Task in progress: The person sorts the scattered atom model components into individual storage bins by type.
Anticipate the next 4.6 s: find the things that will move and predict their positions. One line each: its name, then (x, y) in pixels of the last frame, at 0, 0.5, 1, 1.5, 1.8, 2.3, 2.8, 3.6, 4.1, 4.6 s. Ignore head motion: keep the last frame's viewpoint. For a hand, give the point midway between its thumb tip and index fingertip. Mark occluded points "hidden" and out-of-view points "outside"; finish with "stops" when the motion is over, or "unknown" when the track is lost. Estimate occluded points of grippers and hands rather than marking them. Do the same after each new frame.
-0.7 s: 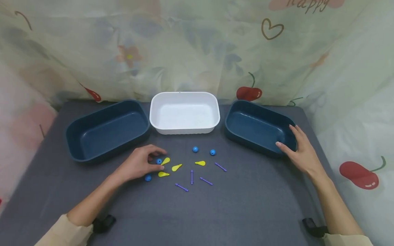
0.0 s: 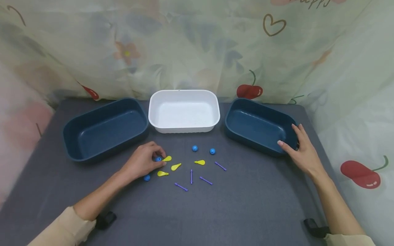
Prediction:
yellow teardrop-shaped model piece: (167, 159) (168, 159) (169, 155) (175, 145) (178, 144) (193, 135) (207, 124) (228, 111) (241, 104) (251, 106)
left hand: (167, 160) (167, 158) (168, 154) (173, 146) (177, 141) (191, 133) (204, 124) (224, 110) (235, 105) (246, 106)

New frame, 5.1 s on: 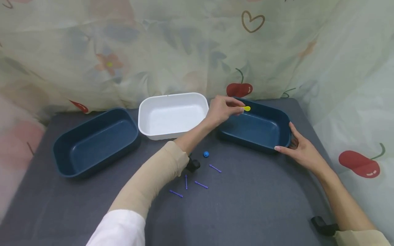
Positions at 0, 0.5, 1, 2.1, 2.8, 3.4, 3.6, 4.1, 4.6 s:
yellow teardrop-shaped model piece: (247, 108) (254, 110) (258, 113) (252, 124) stops
left hand: (242, 109) (249, 109) (253, 113) (247, 122) (247, 121) (249, 124) (247, 126) (230, 133) (213, 140)

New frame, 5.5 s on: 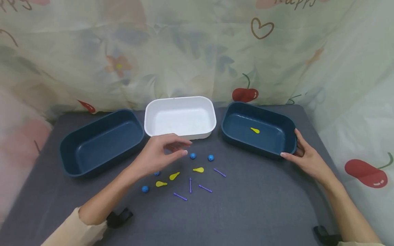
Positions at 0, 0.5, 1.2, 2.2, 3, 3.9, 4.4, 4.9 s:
yellow teardrop-shaped model piece: (161, 184) (161, 184) (161, 184) (160, 185) (164, 182) (173, 162) (185, 154) (201, 144)
left hand: (189, 148) (168, 163) (161, 181) (163, 184) (165, 180) (175, 164) (187, 155) (202, 145)

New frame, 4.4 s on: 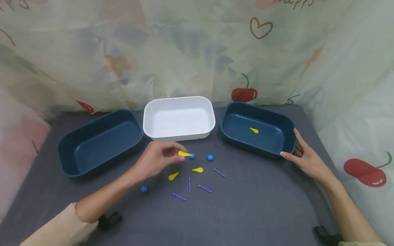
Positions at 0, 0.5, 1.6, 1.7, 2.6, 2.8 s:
yellow teardrop-shaped model piece: (183, 154) (200, 144) (229, 127) (232, 125) (244, 122) (246, 121)
left hand: (186, 155) (201, 145) (227, 127) (229, 126) (241, 122) (244, 122)

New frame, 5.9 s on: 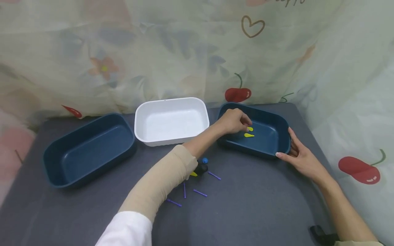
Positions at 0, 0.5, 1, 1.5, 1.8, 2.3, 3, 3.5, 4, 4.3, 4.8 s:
left hand: (248, 126) (249, 128) (238, 132) (222, 136) (212, 141) (197, 149) (177, 168) (170, 176) (168, 179) (169, 181) (172, 184)

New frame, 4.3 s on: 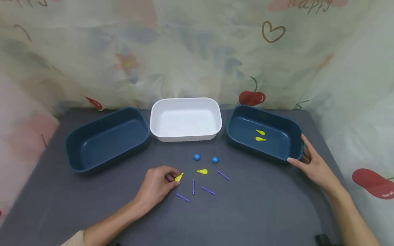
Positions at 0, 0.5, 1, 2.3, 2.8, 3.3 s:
yellow teardrop-shaped model piece: (179, 178) (180, 180) (183, 182) (200, 168) (213, 154) (225, 139)
left hand: (179, 177) (182, 180) (183, 182) (200, 168) (212, 154) (223, 142)

